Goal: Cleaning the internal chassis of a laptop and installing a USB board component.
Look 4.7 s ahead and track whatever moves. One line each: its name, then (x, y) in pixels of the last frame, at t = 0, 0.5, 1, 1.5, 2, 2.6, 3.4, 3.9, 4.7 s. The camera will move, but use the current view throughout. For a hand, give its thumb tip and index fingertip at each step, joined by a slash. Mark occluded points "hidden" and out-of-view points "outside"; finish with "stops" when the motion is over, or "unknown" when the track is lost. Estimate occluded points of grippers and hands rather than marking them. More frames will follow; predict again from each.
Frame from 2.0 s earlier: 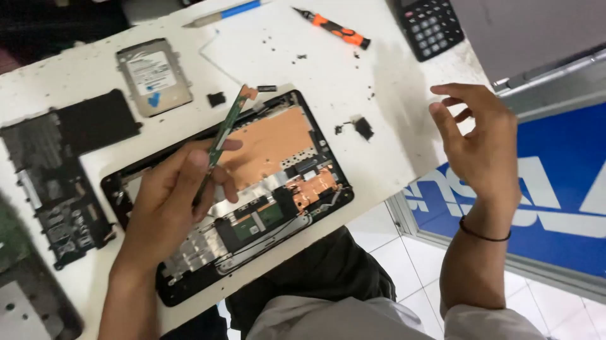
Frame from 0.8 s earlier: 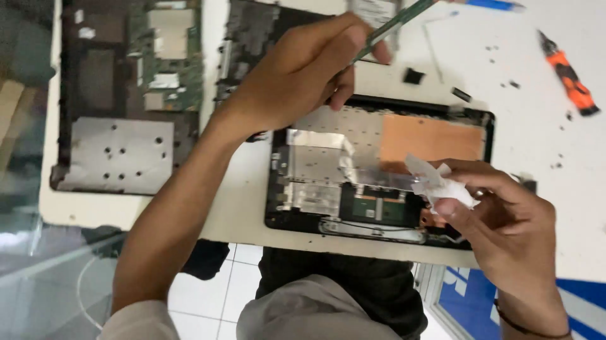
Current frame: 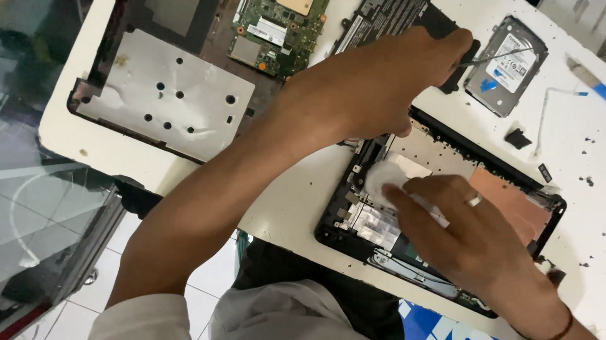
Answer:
narrow green USB circuit board: (483, 61) (464, 73) (456, 73) (458, 69) (456, 73) (451, 82) (453, 94) (467, 104) (476, 126)
crumpled white tissue: (386, 182) (348, 193) (335, 206) (335, 201) (374, 175) (364, 175) (367, 161) (373, 160) (378, 161)
left hand: (399, 126)/(443, 80) (371, 101)/(430, 80) (388, 82)/(434, 74) (391, 87)/(427, 82) (408, 94)/(408, 97) (370, 104)/(406, 99) (382, 117)/(412, 115) (396, 126)/(422, 122) (403, 128)/(426, 141)
right hand: (401, 209)/(390, 187) (373, 223)/(351, 206) (364, 228)/(336, 217) (370, 204)/(343, 202) (407, 186)/(375, 175) (368, 202)/(366, 181) (380, 211)/(368, 167) (381, 201)/(376, 164) (388, 198)/(385, 165)

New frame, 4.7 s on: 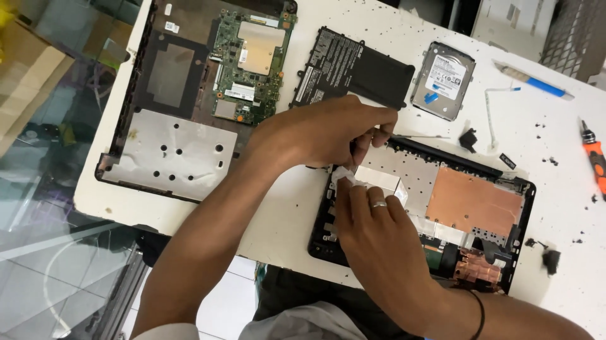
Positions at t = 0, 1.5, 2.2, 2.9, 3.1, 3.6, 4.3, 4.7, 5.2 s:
narrow green USB circuit board: (405, 135) (403, 57) (377, 58) (380, 59) (378, 59) (374, 58) (372, 45) stops
crumpled white tissue: (343, 177) (343, 171) (355, 148) (357, 144) (357, 146) (360, 135) (364, 123) (360, 118) (364, 128)
left hand: (351, 146)/(371, 153) (382, 100)/(368, 87) (358, 103)/(349, 85) (357, 104)/(350, 87) (354, 105)/(349, 88) (350, 106)/(348, 86) (340, 98)/(348, 62) (341, 95)/(350, 58) (345, 94)/(354, 58)
right hand: (358, 206)/(348, 179) (348, 202)/(343, 168) (376, 143)/(369, 131) (362, 153)/(357, 147) (360, 155)/(355, 144) (369, 158)/(349, 140) (366, 143)/(348, 130) (381, 131)/(357, 123) (362, 134)/(358, 137)

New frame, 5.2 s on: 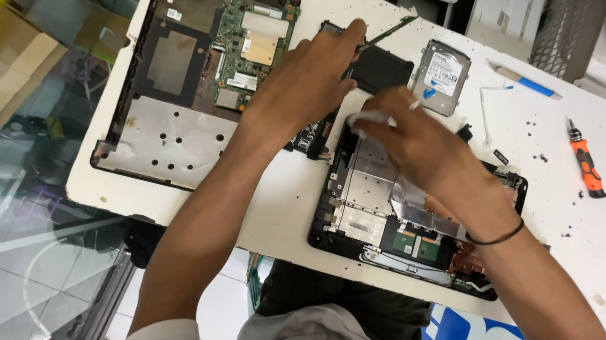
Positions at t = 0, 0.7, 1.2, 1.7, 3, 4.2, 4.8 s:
narrow green USB circuit board: (378, 39) (378, 45) (375, 43) (381, 52) (391, 83) (389, 83) (384, 85)
crumpled white tissue: (365, 119) (360, 139) (350, 176) (340, 177) (324, 198) (318, 211) (322, 228)
left hand: (346, 84)/(357, 47) (347, 87)/(357, 50) (344, 83)/(359, 37) (350, 96)/(359, 64) (335, 133)/(357, 108) (338, 126)/(357, 108) (336, 133)/(353, 108)
right hand: (363, 125)/(357, 129) (379, 158)/(349, 146) (348, 191)/(338, 184) (351, 192)/(335, 176) (346, 213)/(321, 209) (340, 215)/(315, 212) (330, 241)/(310, 239)

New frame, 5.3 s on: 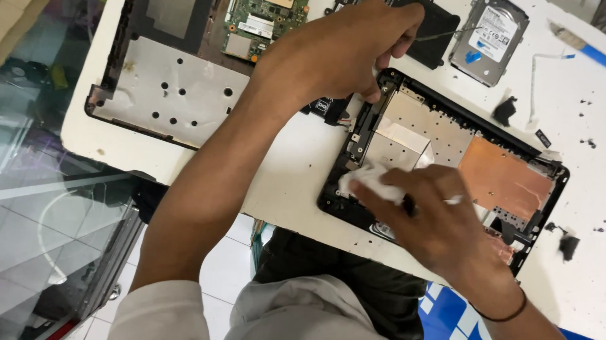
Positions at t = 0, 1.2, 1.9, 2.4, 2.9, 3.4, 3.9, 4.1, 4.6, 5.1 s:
narrow green USB circuit board: (432, 37) (431, 36) (432, 36) (433, 36) (443, 46) (446, 53) (442, 30) (436, 31) (434, 32) (430, 33)
crumpled white tissue: (369, 181) (363, 187) (360, 175) (376, 154) (368, 165) (397, 113) (398, 111) (376, 134) (355, 148) (364, 140)
left hand: (365, 87)/(389, 64) (369, 91)/(394, 65) (364, 85)/(390, 64) (370, 84)/(391, 65) (374, 104)/(409, 70) (393, 79)/(408, 79) (385, 61)/(399, 60) (385, 59)/(394, 61) (374, 65)/(390, 60) (366, 84)/(395, 54)
right hand: (386, 188)/(355, 183) (383, 211)/(360, 197) (385, 196)/(364, 188) (410, 190)/(376, 172) (394, 200)/(368, 183) (408, 153)/(395, 123) (413, 159)/(390, 128) (395, 165)/(367, 148) (380, 158)/(355, 146) (378, 161)/(356, 149)

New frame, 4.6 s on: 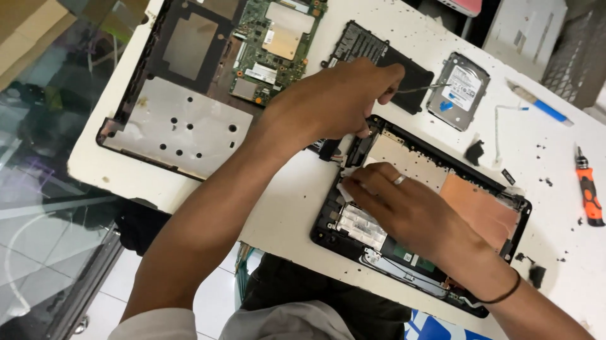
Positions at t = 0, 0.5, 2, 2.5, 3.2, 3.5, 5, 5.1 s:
narrow green USB circuit board: (412, 90) (409, 88) (408, 88) (406, 68) (402, 66) (400, 59) (407, 50) (407, 49)
crumpled white tissue: (346, 182) (354, 175) (356, 199) (368, 136) (380, 129) (372, 130) (394, 103) (376, 114)
left hand: (363, 112)/(377, 110) (355, 126)/(380, 103) (360, 123)/(378, 104) (346, 97)/(372, 86) (357, 101)/(375, 82) (365, 98)/(376, 71) (376, 90)/(380, 62) (376, 89)/(379, 64)
right hand: (368, 192)/(346, 181) (366, 194)/(347, 183) (367, 202)/(353, 189) (394, 170)/(365, 150) (409, 132)/(381, 125) (390, 158)/(369, 139) (403, 125)/(388, 112) (422, 140)/(375, 131)

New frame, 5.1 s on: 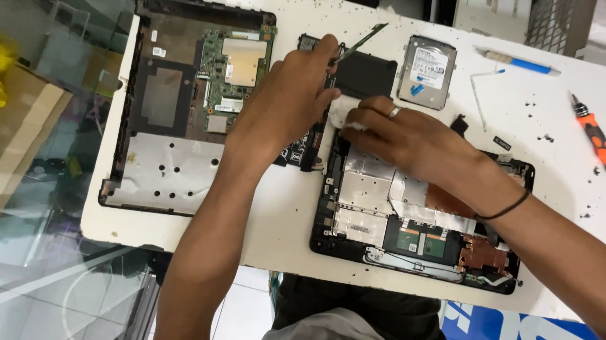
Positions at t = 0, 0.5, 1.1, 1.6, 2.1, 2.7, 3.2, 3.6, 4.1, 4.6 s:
narrow green USB circuit board: (350, 50) (349, 48) (348, 50) (348, 51) (348, 51) (349, 52) (350, 51) (354, 58) (377, 80) (381, 90)
crumpled white tissue: (343, 115) (334, 127) (336, 133) (326, 145) (324, 154) (331, 155) (326, 147) (339, 189) (347, 196) (343, 213)
left hand: (333, 93)/(327, 71) (331, 92)/(328, 67) (329, 94)/(326, 64) (326, 95)/(327, 62) (325, 94)/(328, 61) (323, 92)/(327, 63) (326, 93)/(327, 61) (346, 97)/(337, 77) (361, 148)/(356, 106) (348, 175)/(354, 117)
right hand: (395, 128)/(345, 131) (372, 141)/(334, 144) (366, 159)/(340, 157) (349, 175)/(329, 173) (350, 188)/(327, 188) (334, 187)/(324, 168) (337, 164)/(330, 159) (364, 218)/(343, 202) (379, 222)/(349, 211) (374, 242)/(352, 225)

